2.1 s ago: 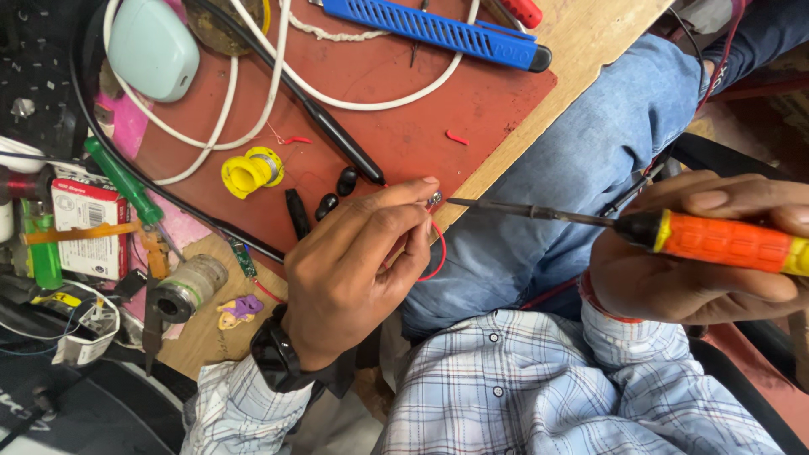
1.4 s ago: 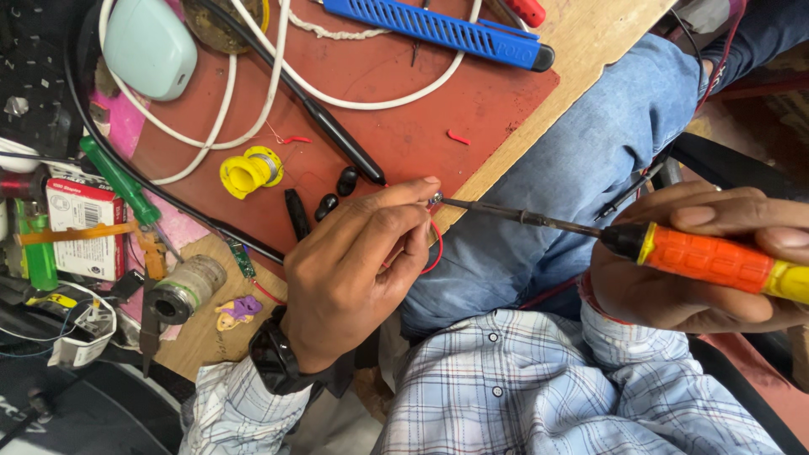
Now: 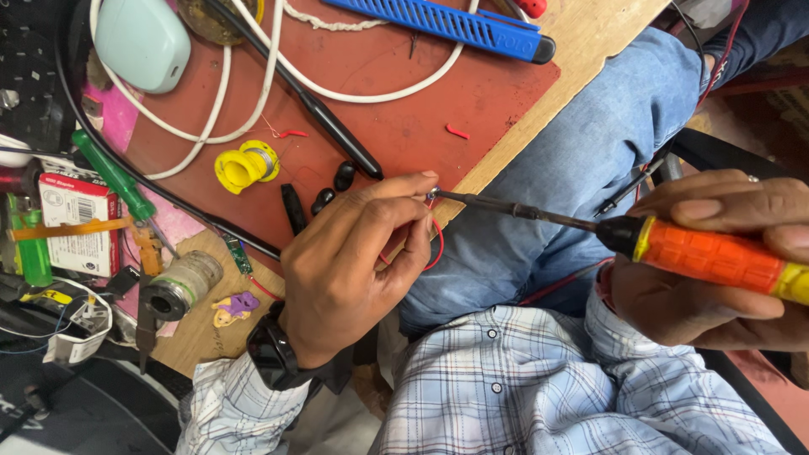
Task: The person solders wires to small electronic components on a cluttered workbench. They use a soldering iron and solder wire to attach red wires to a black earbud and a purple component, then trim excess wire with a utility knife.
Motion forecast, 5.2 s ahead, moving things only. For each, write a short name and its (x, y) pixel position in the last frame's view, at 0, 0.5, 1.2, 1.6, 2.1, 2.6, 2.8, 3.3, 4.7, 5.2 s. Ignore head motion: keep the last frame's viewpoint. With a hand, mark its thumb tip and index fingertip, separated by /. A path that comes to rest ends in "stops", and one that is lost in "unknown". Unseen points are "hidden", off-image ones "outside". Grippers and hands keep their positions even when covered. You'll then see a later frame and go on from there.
orange-handled soldering iron: (657, 243) (653, 241) (691, 236) (672, 225) (662, 233) (680, 225) (667, 227) (664, 231) hidden hidden
thin red earphone wire: (440, 250) (441, 251) (443, 251) (441, 249) (441, 249) (441, 247) (441, 246) (440, 246) (404, 273) (393, 290)
left hand: (421, 209)/(415, 205) (424, 209)/(416, 203) (422, 209)/(414, 204) (422, 209)/(417, 201) (422, 211)/(414, 205) (425, 214)/(418, 205) (425, 213)/(418, 203) (425, 215)/(420, 204) (349, 290)/(343, 268) (325, 318)/(303, 295)
right hand: (760, 313)/(729, 240) (761, 322)/(681, 209) (783, 284)/(739, 219) (777, 288)/(744, 202) (780, 303)/(740, 209) (787, 289)/(753, 205) (782, 287)/(763, 198) (776, 296)/(756, 212) unknown

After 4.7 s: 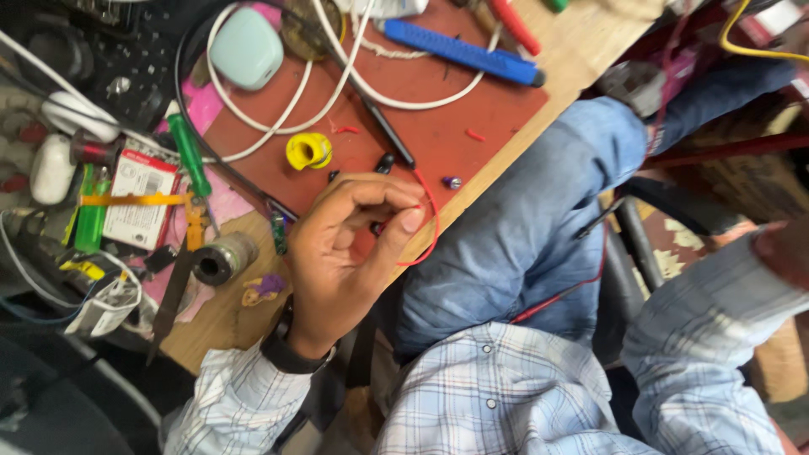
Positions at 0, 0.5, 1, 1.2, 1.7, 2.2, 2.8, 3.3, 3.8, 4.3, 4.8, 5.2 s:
blue utility knife: (461, 52) (461, 52) (461, 52) (461, 52) (461, 52) (461, 52) (452, 51) (538, 63) (467, 151) (548, 22) (475, 194) (466, 194)
thin red earphone wire: (435, 234) (425, 227) (423, 219) (425, 204) (431, 213) (413, 228) (431, 223) stops
left hand: (409, 217)/(404, 201) (397, 226)/(384, 206) (384, 235)/(375, 223) (398, 248)/(387, 236) (387, 262)/(373, 248) (322, 198)/(288, 178) (385, 167)/(329, 111) (379, 152)/(329, 92) (282, 120)/(266, 114) (381, 174)/(371, 136) (389, 166)/(378, 123) (380, 155)/(377, 120)

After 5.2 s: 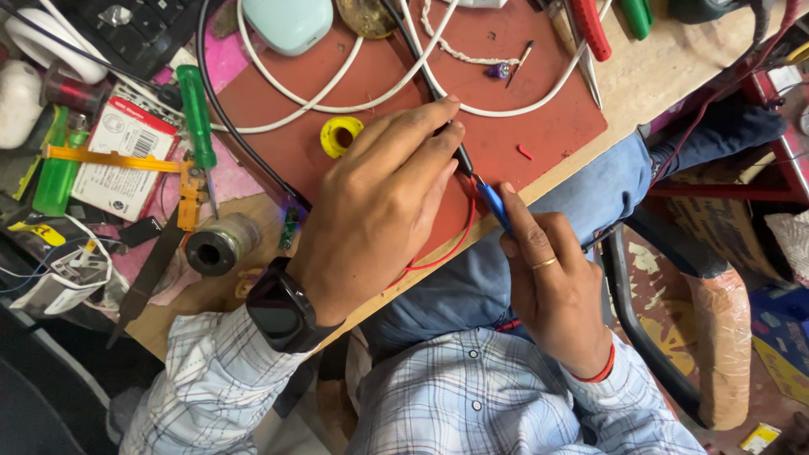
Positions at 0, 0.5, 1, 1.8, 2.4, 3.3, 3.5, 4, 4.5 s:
blue utility knife: (497, 209) (496, 207) (496, 206) (494, 205) (491, 206) (557, 200) (559, 184) (530, 157) (494, 150)
black plastic neckband cover: (461, 155) (461, 155) (461, 155) (461, 155) (461, 155) (461, 155) (461, 155) (461, 155) (480, 155)
left hand: (449, 167)/(457, 129) (450, 166)/(457, 128) (451, 166)/(457, 126) (451, 165)/(457, 124) (453, 166)/(457, 123) (465, 188)/(460, 124) (467, 184)/(459, 123) (468, 185)/(466, 122) (488, 183)/(494, 120)
right hand: (506, 240)/(506, 190) (503, 237)/(506, 188) (503, 235)/(505, 187) (502, 236)/(505, 188) (498, 235)/(502, 192) (583, 225)/(514, 170) (588, 213)/(515, 170) (504, 180)/(518, 163) (509, 180)/(519, 162)

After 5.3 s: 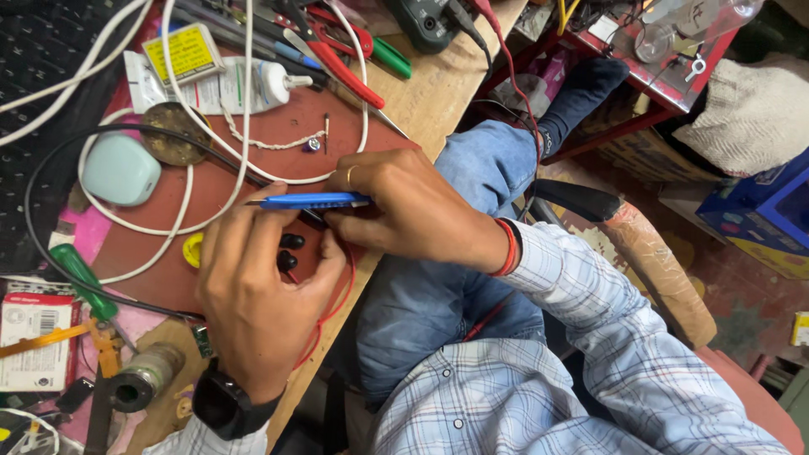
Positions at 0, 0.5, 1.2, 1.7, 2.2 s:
blue utility knife: (316, 201) (313, 209) (312, 215) (330, 211) (342, 206)
black plastic neckband cover: (310, 216) (286, 196) (296, 197) (272, 190) (283, 174)
left hand: (321, 235)/(289, 205) (314, 227)/(250, 170) (309, 225)/(266, 181) (285, 235)/(239, 190) (285, 224)/(207, 177)
right hand: (338, 226)/(324, 197) (334, 231)/(324, 205) (331, 234)/(327, 206) (321, 226)/(316, 196) (321, 215)/(324, 191)

